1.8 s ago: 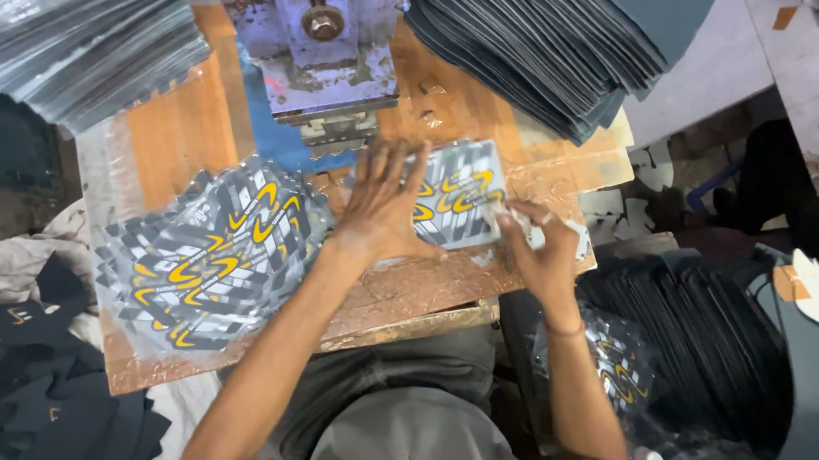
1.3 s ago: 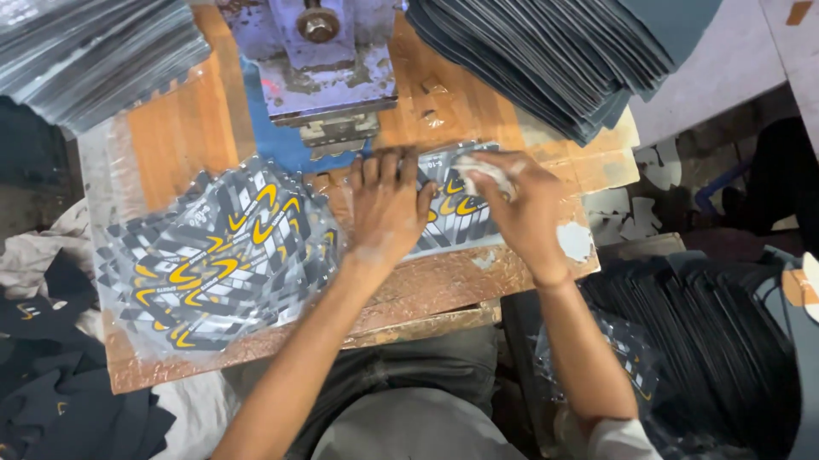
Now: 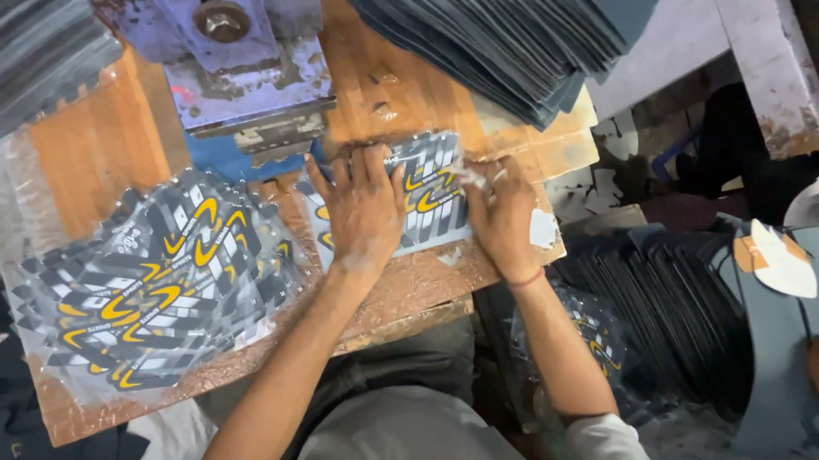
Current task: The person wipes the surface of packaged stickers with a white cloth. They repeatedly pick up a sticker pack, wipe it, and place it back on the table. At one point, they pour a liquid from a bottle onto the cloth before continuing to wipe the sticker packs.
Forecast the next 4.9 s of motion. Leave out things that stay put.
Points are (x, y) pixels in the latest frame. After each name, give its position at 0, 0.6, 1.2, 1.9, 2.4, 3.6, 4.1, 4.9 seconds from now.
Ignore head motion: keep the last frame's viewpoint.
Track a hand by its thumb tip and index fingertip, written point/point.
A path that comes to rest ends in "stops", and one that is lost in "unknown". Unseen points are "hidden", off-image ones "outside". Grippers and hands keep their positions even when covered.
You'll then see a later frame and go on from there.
small white cloth: (473, 178) (546, 236) (469, 192) (482, 151) (400, 162) (467, 207) (463, 160) (395, 118)
grey and yellow sticker pack: (399, 198) (417, 211) (161, 280) (161, 280) (161, 280) hidden hidden hidden
left hand: (400, 172)/(382, 155) (402, 187)/(394, 181) (365, 196)/(338, 143) (370, 179)/(367, 150) (371, 199)/(361, 157) (387, 183)/(362, 136) (384, 175)/(371, 139) (377, 204)/(353, 131)
right hand: (469, 183)/(465, 170) (550, 240)/(549, 235) (465, 195)/(469, 172) (477, 154)/(482, 139) (399, 176)/(413, 176) (462, 213)/(465, 188) (460, 163)/(456, 147) (403, 125)/(409, 113)

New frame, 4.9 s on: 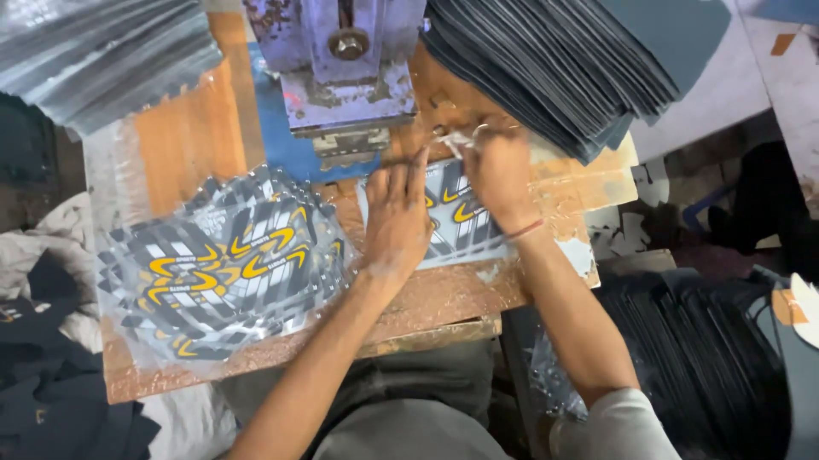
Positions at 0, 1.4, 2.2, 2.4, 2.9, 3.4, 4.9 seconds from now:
small white cloth: (457, 141) (448, 208) (516, 231) (515, 229) (571, 205) (578, 283) (480, 218)
grey and yellow sticker pack: hidden hidden (439, 213) (439, 213) (439, 213) (445, 258) hidden
grey and yellow sticker pack: hidden hidden hidden hidden hidden (480, 193) (209, 257)
left hand: (429, 219)/(421, 148) (427, 191)/(420, 158) (425, 196)/(423, 169) (420, 209)/(426, 169) (428, 199)/(432, 176) (398, 225)/(396, 223) (182, 216)/(163, 222)
right hand: (463, 148)/(470, 138) (460, 222)/(447, 200) (513, 237)/(515, 222) (512, 233)/(508, 223) (565, 208)/(567, 205) (580, 285)/(579, 281) (480, 221)/(477, 210)

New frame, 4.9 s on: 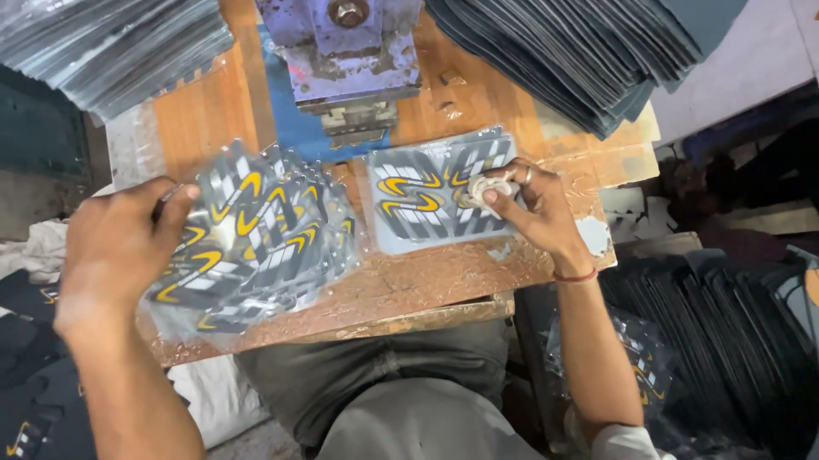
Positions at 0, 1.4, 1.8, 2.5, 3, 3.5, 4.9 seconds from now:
small white cloth: (488, 192) (556, 213) (500, 215) (589, 242) (569, 264) outside (650, 272)
clear plastic bottle with white cap: (658, 455) (658, 455) (658, 455) (658, 455) (658, 455) (658, 455) (609, 243)
grey and yellow sticker pack: hidden (449, 192) (449, 192) (449, 197) (278, 232) hidden hidden
left hand: (195, 192)/(177, 199) (437, 174)/(430, 147) (438, 174)/(433, 147) (447, 176)/(435, 170) (285, 226)/(260, 186) (535, 411)/(572, 358) (619, 262)/(618, 215)
right hand: (488, 195)/(485, 184) (554, 218)/(562, 216) (496, 224)/(507, 213) (596, 244)/(591, 235) (582, 272)/(582, 243) outside (662, 277)/(656, 252)

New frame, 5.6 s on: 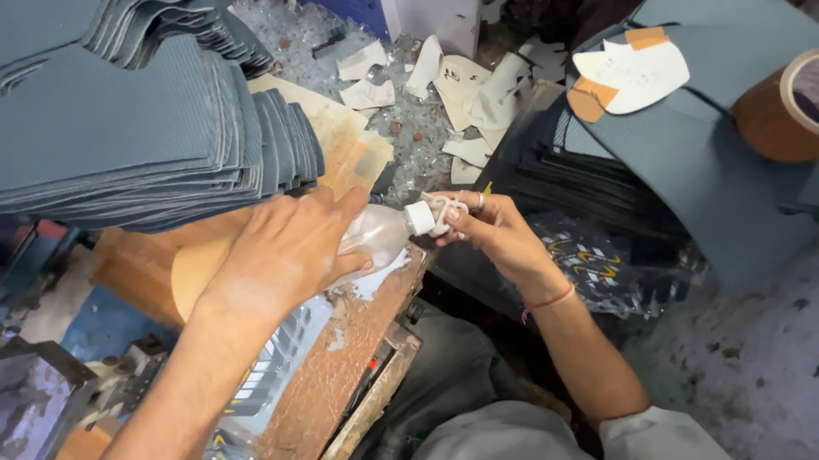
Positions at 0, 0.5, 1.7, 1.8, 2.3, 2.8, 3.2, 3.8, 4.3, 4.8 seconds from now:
small white cloth: (445, 215) (443, 217) (442, 218) (442, 218) (443, 219) (455, 225) (733, 132) outside outside outside
clear plastic bottle with white cap: (356, 239) (360, 231) (362, 237) (362, 237) (364, 239) (354, 264) (458, 228) (666, 345) (654, 343) (659, 335)
tan tape roll: (202, 277) (193, 259) (192, 275) (192, 275) (193, 279) hidden hidden hidden hidden hidden
left hand: (359, 262)/(357, 195) (361, 254)/(362, 188) (364, 260)/(356, 198) (363, 261)/(353, 202) (365, 260)/(355, 201) (361, 287)/(346, 213) (473, 269)/(416, 184) (641, 358)/(670, 315) (627, 325)/(665, 312) (626, 341)/(650, 297)
right hand: (450, 211)/(429, 200) (445, 214)/(423, 203) (446, 219)/(426, 205) (447, 219)/(426, 205) (448, 219)/(428, 206) (471, 227)/(436, 212) (764, 179)/(721, 161) outside outside outside

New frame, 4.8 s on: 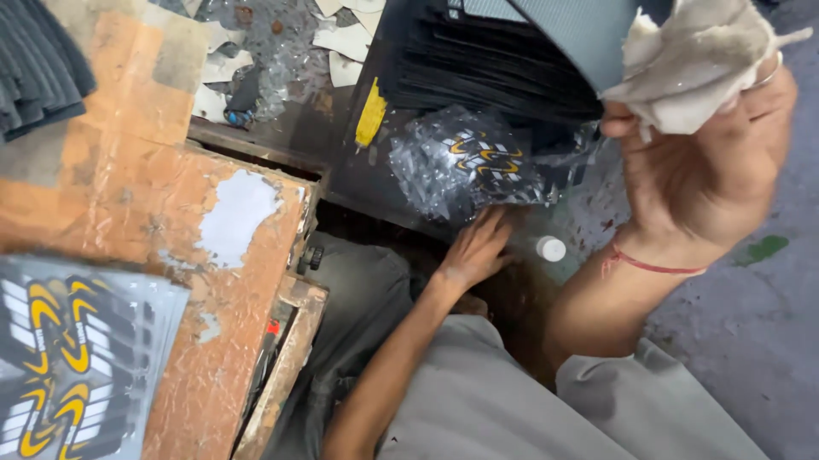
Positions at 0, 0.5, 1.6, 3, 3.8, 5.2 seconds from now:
small white cloth: (697, 64) (402, 145) (91, 383) outside (110, 317) (169, 336)
left hand: (510, 257)/(518, 212) (367, 391)/(334, 351) (8, 434)/outside (11, 444)/outside outside outside
right hand: (731, 101)/(691, 65) (428, 168)/(407, 132) (112, 381)/(70, 399) outside (94, 328)/(46, 322) (184, 347)/(135, 349)

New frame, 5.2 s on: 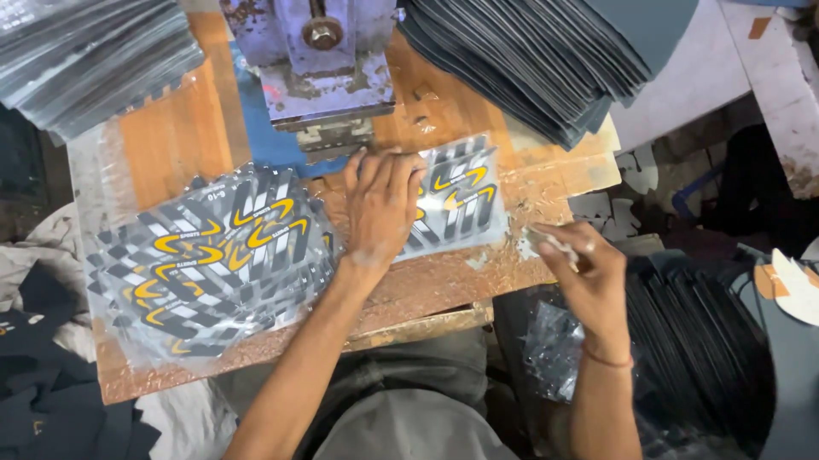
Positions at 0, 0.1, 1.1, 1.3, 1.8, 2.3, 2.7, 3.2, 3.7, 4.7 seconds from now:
small white cloth: (550, 243) (578, 260) (552, 255) (527, 210) (477, 187) (490, 249) (514, 174) (449, 160) (535, 221) (549, 252)
grey and yellow sticker pack: (430, 199) (438, 198) (433, 223) (432, 224) (260, 332) (234, 237) hidden hidden hidden hidden
grey and yellow sticker pack: hidden hidden hidden hidden (419, 229) (432, 226) (219, 252) (219, 252) (219, 252) hidden
grey and yellow sticker pack: hidden hidden hidden hidden hidden hidden (427, 200) (427, 200) (427, 200) (277, 250)
left hand: (420, 174)/(417, 164) (421, 174)/(419, 164) (415, 276)/(417, 268) (416, 275)/(422, 265) (214, 301)/(223, 282) (410, 197)/(410, 151) (410, 180)/(404, 146) (408, 181)/(408, 149) (423, 171)/(411, 152) (263, 231)/(261, 204)
right hand: (534, 251)/(532, 229) (562, 262)/(562, 242) (550, 258)/(548, 240) (531, 216)/(518, 198) (483, 191)/(470, 178) (496, 250)/(488, 236) (498, 172)/(495, 158) (451, 178)/(438, 164) (518, 219)/(516, 202) (538, 256)/(534, 238)

